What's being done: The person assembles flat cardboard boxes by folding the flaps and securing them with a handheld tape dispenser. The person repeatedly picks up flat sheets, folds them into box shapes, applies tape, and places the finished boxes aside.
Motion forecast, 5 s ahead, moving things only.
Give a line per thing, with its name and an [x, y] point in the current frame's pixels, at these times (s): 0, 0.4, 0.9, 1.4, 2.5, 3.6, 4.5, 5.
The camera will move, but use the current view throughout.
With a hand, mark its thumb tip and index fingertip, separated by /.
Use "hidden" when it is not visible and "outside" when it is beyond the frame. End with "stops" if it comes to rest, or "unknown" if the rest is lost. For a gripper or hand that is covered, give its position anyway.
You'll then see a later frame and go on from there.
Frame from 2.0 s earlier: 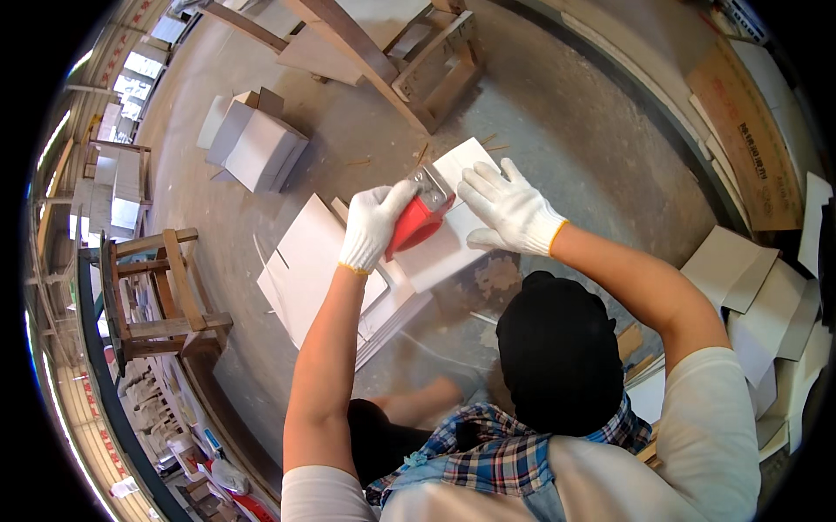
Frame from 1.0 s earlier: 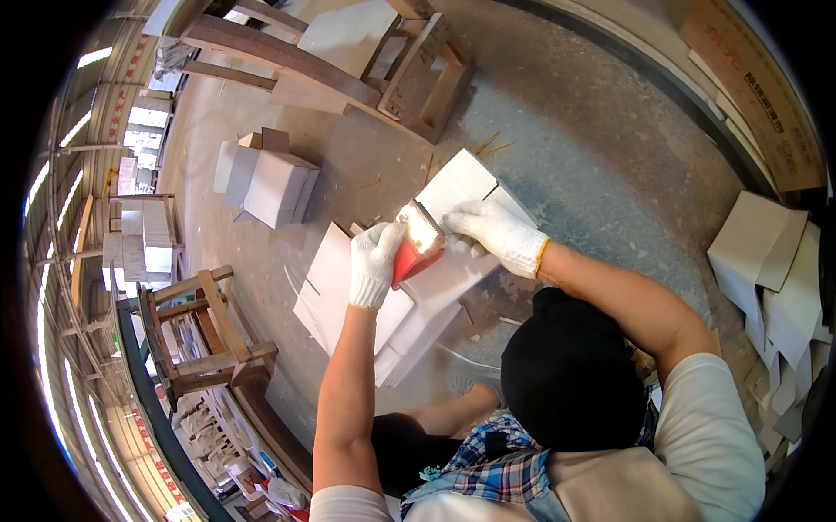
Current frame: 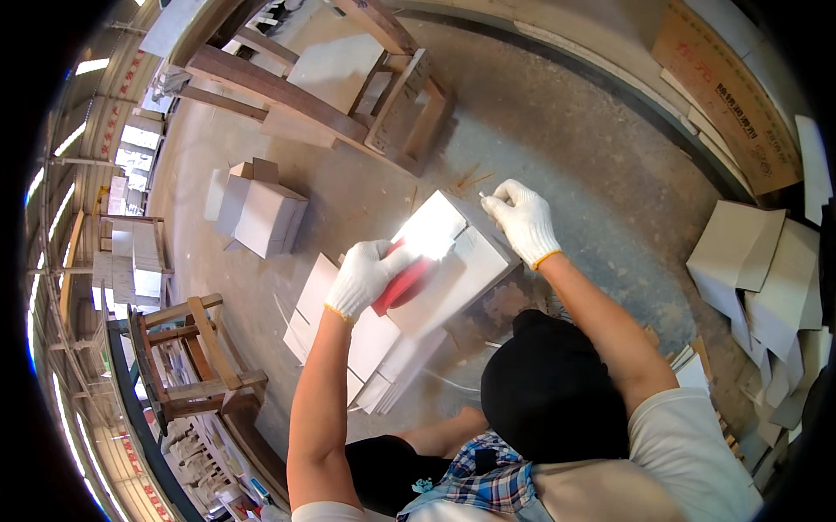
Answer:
red tape dispenser: [410, 270] [426, 259] [439, 253] [437, 253] [372, 321] [353, 345] stops
white cardboard box: [444, 265] [444, 265] [454, 264] [449, 269] [411, 280] [411, 277] [398, 263] [417, 260]
left hand: [415, 248]/[399, 261] [437, 241]/[409, 255] [456, 229]/[417, 244] [458, 227]/[422, 238] [384, 308]/[362, 318] [378, 277]/[364, 275] [350, 302]/[390, 295] [372, 262]/[383, 267]
right hand: [483, 197]/[493, 202] [492, 196]/[501, 202] [493, 220]/[510, 219] [468, 204]/[468, 199] [466, 195]/[485, 198] [466, 195]/[482, 194] [510, 186]/[491, 204] [494, 224]/[505, 242]

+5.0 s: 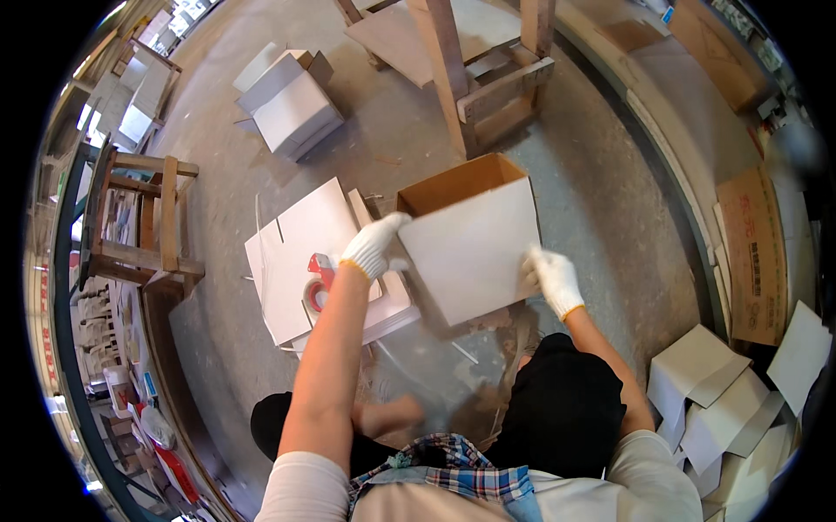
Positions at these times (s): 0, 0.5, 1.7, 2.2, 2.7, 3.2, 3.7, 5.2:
white cardboard box: [470, 241] [489, 269] [482, 272] [478, 246] [476, 245] [479, 238] [471, 243] [260, 167]
left hand: [403, 216]/[407, 227] [431, 268]/[426, 273] [416, 269]/[420, 280] [437, 236]/[399, 240] [426, 236]/[426, 237] [402, 249]/[413, 247] [418, 248]/[420, 272] [318, 307]/[303, 301]
right hand: [536, 244]/[530, 264] [536, 257]/[553, 245] [553, 257]/[544, 264] [531, 312]/[530, 325] [496, 224]/[515, 211] [532, 216]/[518, 219] [518, 224]/[520, 238] [348, 128]/[346, 136]

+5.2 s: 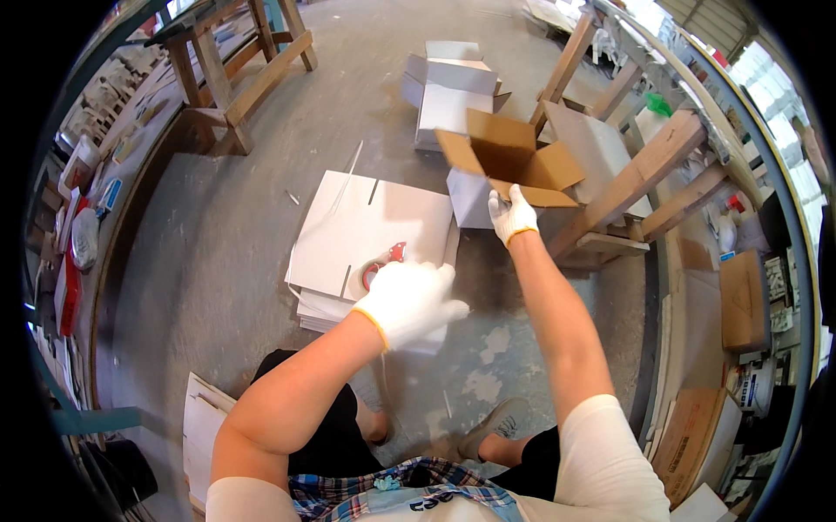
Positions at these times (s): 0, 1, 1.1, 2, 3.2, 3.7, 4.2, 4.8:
red tape dispenser: [383, 268] [383, 268] [383, 268] [347, 262] [347, 290] stops
white cardboard box: [372, 238] [375, 242] [374, 244] [515, 259] [516, 340] [498, 363] [527, 329] [545, 344]
left hand: [456, 309]/[433, 292] [442, 385]/[429, 361] [439, 367]/[423, 349] [357, 285]/[360, 277] [512, 372]/[500, 362] [520, 370]/[495, 353] [459, 287]/[442, 243] [487, 322]/[505, 282]
right hand: [515, 183]/[506, 186] [423, 266]/[437, 265] [428, 262]/[436, 261] [595, 264]/[593, 252] [517, 331]/[524, 324] [541, 339]/[537, 336] [596, 345]/[590, 322] [595, 342]/[599, 348]

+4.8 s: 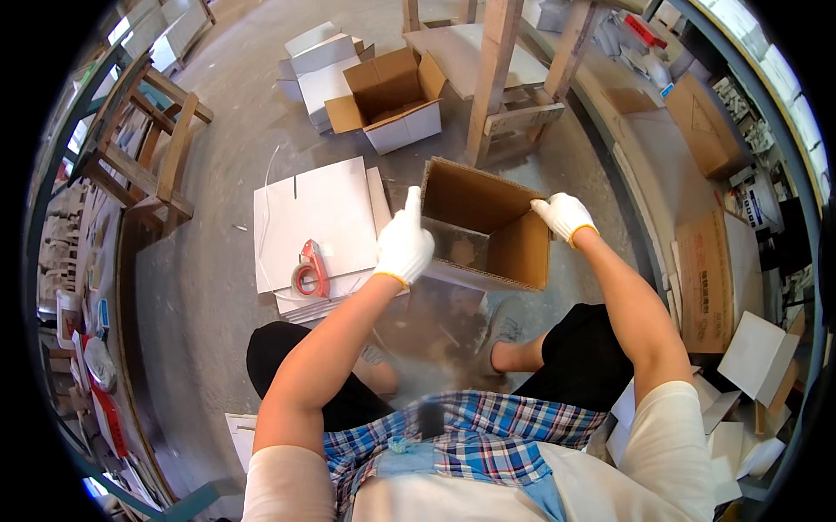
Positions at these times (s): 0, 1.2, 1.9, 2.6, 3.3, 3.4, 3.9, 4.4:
white cardboard box: [483, 226] [495, 244] [492, 242] [495, 250] [485, 248] stops
left hand: [416, 230]/[413, 187] [479, 273]/[464, 246] [479, 286]/[464, 256] [480, 255]/[461, 252] [458, 240]/[420, 219] [449, 227]/[421, 212] [447, 219]/[435, 205] [452, 220]/[430, 203]
right hand: [539, 204]/[551, 211] [519, 253]/[514, 212] [518, 238]/[502, 222] [527, 216]/[510, 197] [515, 270]/[504, 243] [516, 271]/[501, 240] [510, 266]/[535, 216] [504, 258]/[534, 218]

